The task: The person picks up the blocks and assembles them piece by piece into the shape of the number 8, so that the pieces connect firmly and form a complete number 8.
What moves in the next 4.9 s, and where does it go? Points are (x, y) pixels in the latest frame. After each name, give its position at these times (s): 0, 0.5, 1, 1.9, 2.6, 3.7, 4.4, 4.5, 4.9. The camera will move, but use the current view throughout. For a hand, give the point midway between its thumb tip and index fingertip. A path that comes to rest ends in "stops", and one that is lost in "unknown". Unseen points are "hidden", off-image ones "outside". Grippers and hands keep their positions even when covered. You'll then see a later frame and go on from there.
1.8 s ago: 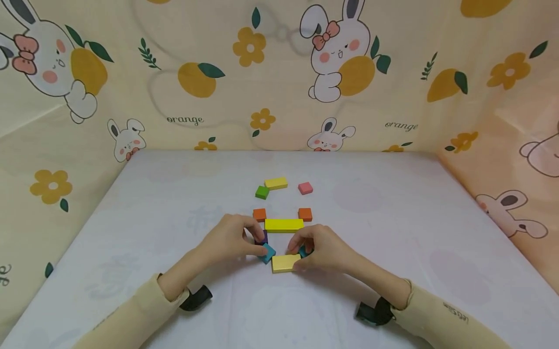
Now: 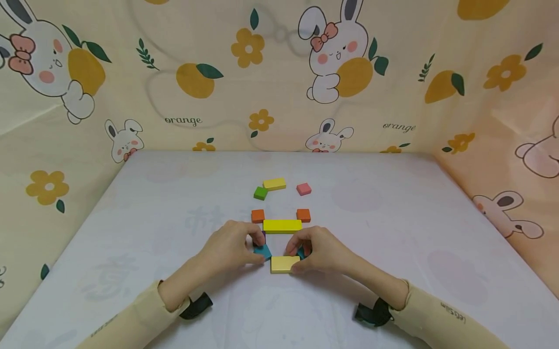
left hand: (269, 254) (280, 259) (285, 263) stops
right hand: (294, 263) (301, 247) (314, 246) (314, 252) stops

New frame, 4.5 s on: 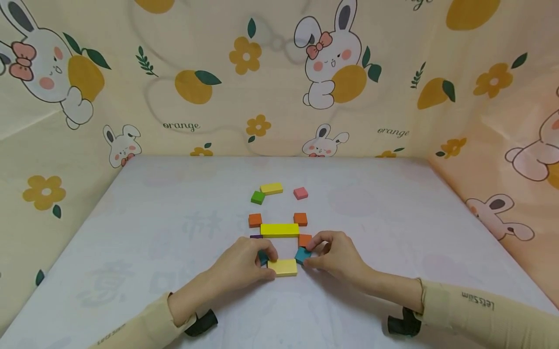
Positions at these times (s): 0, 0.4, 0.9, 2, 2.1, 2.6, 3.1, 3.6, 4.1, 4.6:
left hand: (282, 269) (283, 269) (283, 268) (282, 268) (282, 268) (283, 268) (283, 264) (264, 230) (250, 194) (256, 190)
right hand: (311, 257) (311, 257) (311, 255) (306, 209) (307, 211) (307, 213) stops

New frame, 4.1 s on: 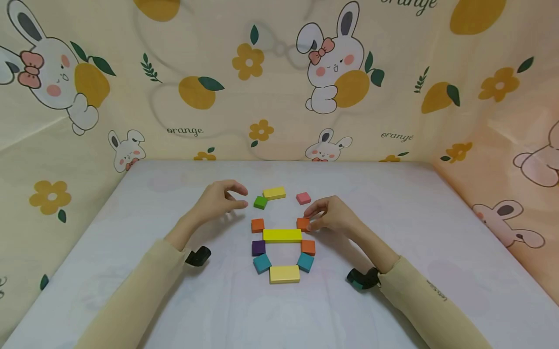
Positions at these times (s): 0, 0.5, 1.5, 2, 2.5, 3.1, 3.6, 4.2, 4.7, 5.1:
left hand: (253, 199) (259, 194) (263, 197) (263, 199) (263, 201) (261, 208) stops

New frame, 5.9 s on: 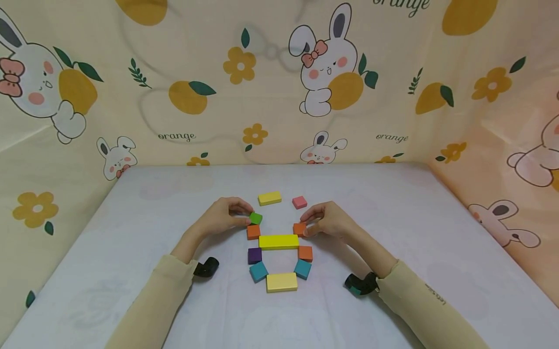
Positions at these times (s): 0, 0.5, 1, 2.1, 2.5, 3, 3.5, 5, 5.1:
pink square block: (300, 202) (300, 202) (300, 202) (300, 202) (300, 202) (299, 202) (300, 202) (295, 217) (295, 217)
right hand: (307, 227) (307, 227) (308, 223) (308, 192) (309, 194) (307, 198) (306, 200) (301, 214) (301, 213)

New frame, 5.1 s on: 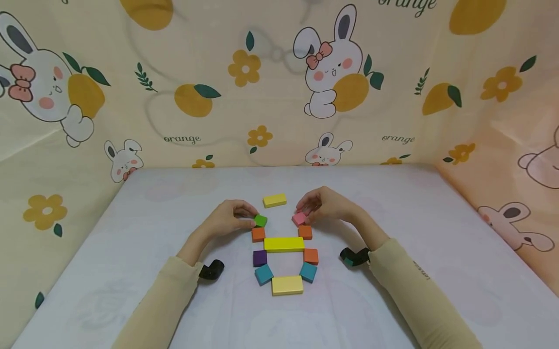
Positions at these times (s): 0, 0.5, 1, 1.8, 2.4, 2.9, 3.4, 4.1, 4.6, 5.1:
right hand: (306, 216) (306, 215) (306, 216) (305, 216) (305, 216) (305, 216) (304, 214) (290, 185) (289, 192) (288, 194)

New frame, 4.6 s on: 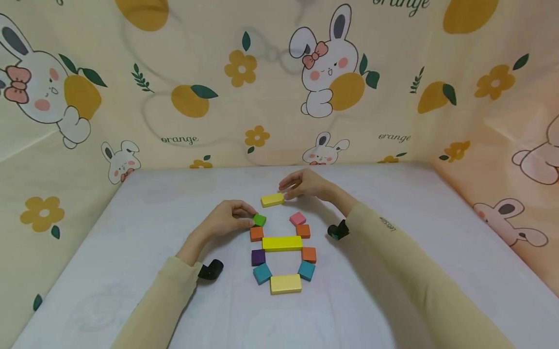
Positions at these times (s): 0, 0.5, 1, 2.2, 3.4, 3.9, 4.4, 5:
pale yellow rectangular block: (273, 200) (273, 200) (273, 200) (273, 197) (280, 209) (280, 209) (278, 212) (277, 213)
right hand: (287, 191) (286, 194) (283, 196) (284, 196) (291, 207) (290, 207) stops

